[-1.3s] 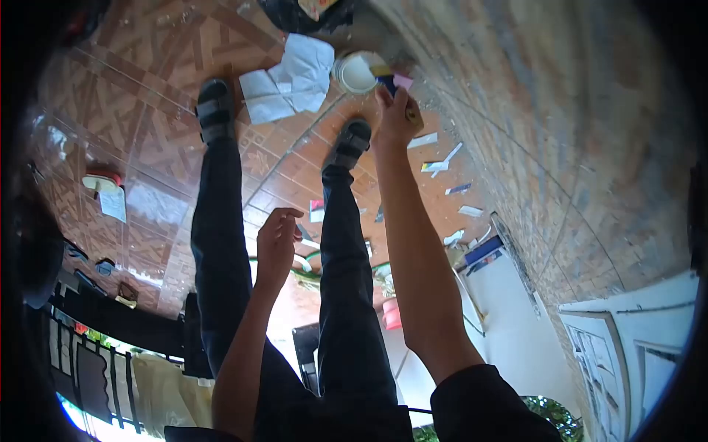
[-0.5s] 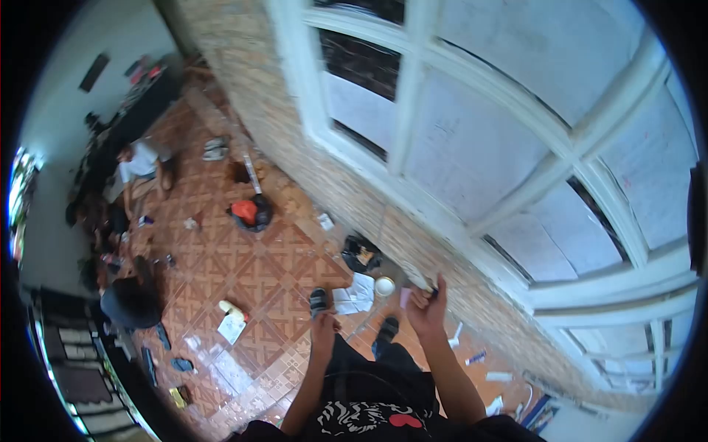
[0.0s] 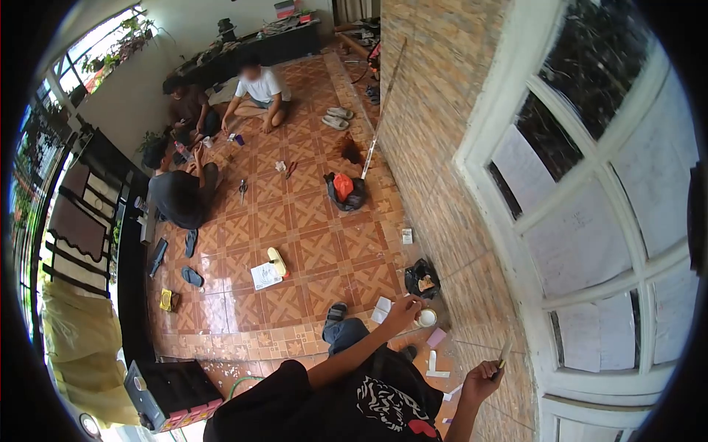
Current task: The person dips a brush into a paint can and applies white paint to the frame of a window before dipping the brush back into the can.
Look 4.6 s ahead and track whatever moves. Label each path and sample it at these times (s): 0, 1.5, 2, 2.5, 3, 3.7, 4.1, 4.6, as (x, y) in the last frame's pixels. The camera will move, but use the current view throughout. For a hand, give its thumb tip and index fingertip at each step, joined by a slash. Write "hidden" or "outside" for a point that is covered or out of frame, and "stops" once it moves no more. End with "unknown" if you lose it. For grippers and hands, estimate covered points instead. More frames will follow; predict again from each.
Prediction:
paintbrush with blue and yellow handle: (499, 366) (433, 312) (398, 236) (397, 201) (429, 148) (439, 106) (424, 79) (413, 57)
left hand: (418, 303)/(423, 304) (343, 267)/(337, 269) (313, 201)/(309, 206) (301, 166)/(298, 169) (335, 168)/(330, 172) (344, 135)/(340, 138) (348, 127)/(344, 131) (346, 118)/(342, 122)
right hand: (506, 364)/(498, 367) (442, 310)/(436, 303) (414, 235)/(403, 223) (417, 206)/(400, 192) (434, 151)/(427, 147) (446, 108)/(440, 99) (436, 77)/(421, 74) (419, 49)/(409, 51)

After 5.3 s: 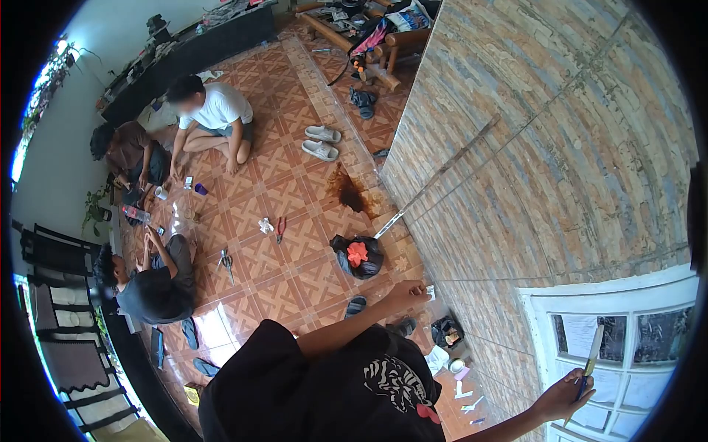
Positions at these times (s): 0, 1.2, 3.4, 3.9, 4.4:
paintbrush with blue and yellow handle: (585, 377) (623, 372) hidden hidden hidden
left hand: (429, 296)/(422, 295) (492, 314)/(490, 318) unknown
right hand: (593, 390)/(588, 378) (627, 380)/(621, 371) unknown

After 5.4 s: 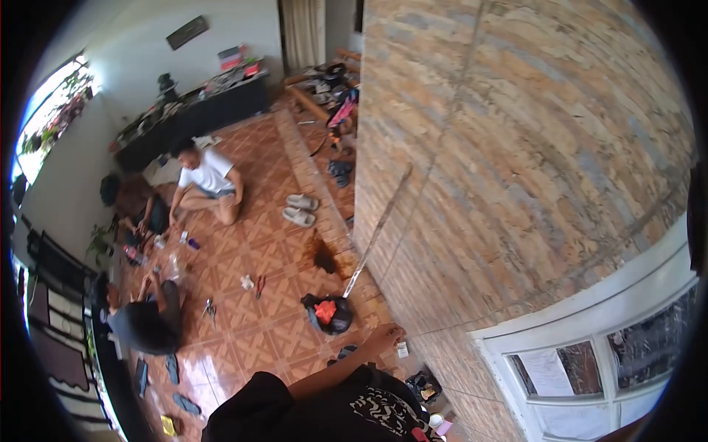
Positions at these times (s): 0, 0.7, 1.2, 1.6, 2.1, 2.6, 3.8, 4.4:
paintbrush with blue and yellow handle: hidden hidden hidden (647, 335) (632, 358) (519, 366) (549, 361) (570, 361)
left hand: (400, 332)/(403, 335) (403, 348)/(403, 346) (417, 348)/(412, 347) (411, 339)/(406, 341) (410, 334)/(401, 336) (404, 337)/(397, 339) (410, 337)/(404, 336) (407, 339)/(405, 338)

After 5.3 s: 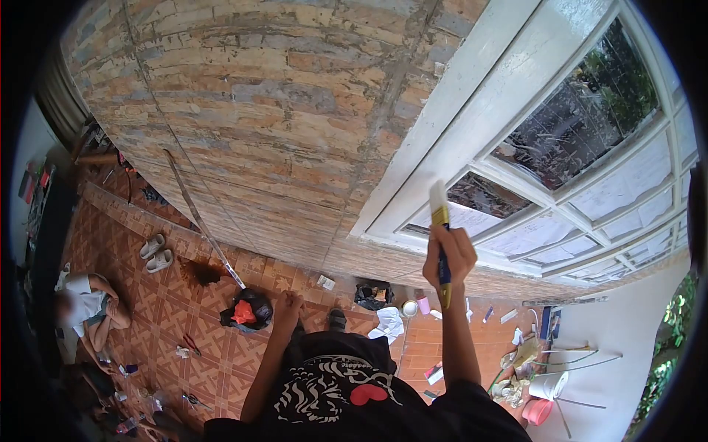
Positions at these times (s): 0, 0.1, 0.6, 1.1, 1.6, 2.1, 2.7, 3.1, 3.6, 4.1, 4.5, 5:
paintbrush with blue and yellow handle: (442, 241) (465, 225) (475, 225) (394, 268) (427, 220) (436, 228) (392, 255) (383, 270) (413, 216) (379, 241) (407, 211) (452, 194)
right hand: (439, 231)/(435, 226) (459, 217)/(457, 210) (467, 216)/(465, 208) (395, 261)/(392, 258) (424, 219)/(422, 210) (431, 219)/(430, 211) (389, 251)/(388, 244) (381, 264)/(378, 260) (407, 217)/(407, 206) (378, 242)/(374, 235) (405, 211)/(401, 201) (441, 184)/(439, 171)

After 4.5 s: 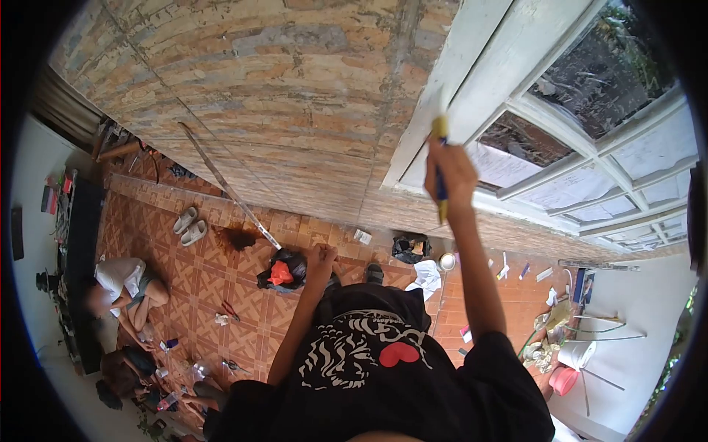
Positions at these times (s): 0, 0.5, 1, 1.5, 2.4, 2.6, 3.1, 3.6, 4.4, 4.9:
paintbrush with blue and yellow handle: (440, 155) (490, 131) (434, 170) hidden hidden (601, 51) (451, 195) (593, 104) (532, 147) (434, 216)
left hand: (333, 249)/(331, 250) (336, 250)/(333, 250) (330, 252)/(327, 253) (337, 250)/(336, 250) (336, 232)/(335, 230) (334, 226)/(333, 223) (324, 238)/(324, 239) (318, 251)/(317, 253) (343, 252)/(340, 254) (344, 261)/(342, 263)
right hand: (438, 155)/(433, 143) (475, 121)/(473, 105) (433, 170)/(427, 159) unknown

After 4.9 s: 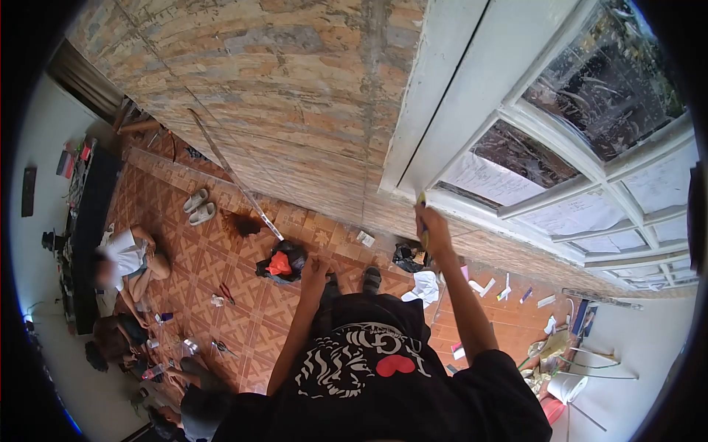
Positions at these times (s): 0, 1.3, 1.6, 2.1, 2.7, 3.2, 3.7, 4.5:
paintbrush with blue and yellow handle: (424, 227) (430, 301) (378, 366) (408, 409) outside outside outside (536, 377)
left hand: (327, 260)/(326, 261) (331, 291)/(328, 292) (323, 322)/(321, 321) (355, 343)/(354, 341) (426, 410)/(423, 410) (429, 416)/(427, 416) (430, 389)/(428, 388) (422, 341)/(420, 343)
right hand: (419, 225)/(415, 213) (416, 300)/(426, 288) (365, 372)/(380, 357) (406, 417)/(408, 400) outside outside outside (537, 385)/(546, 381)

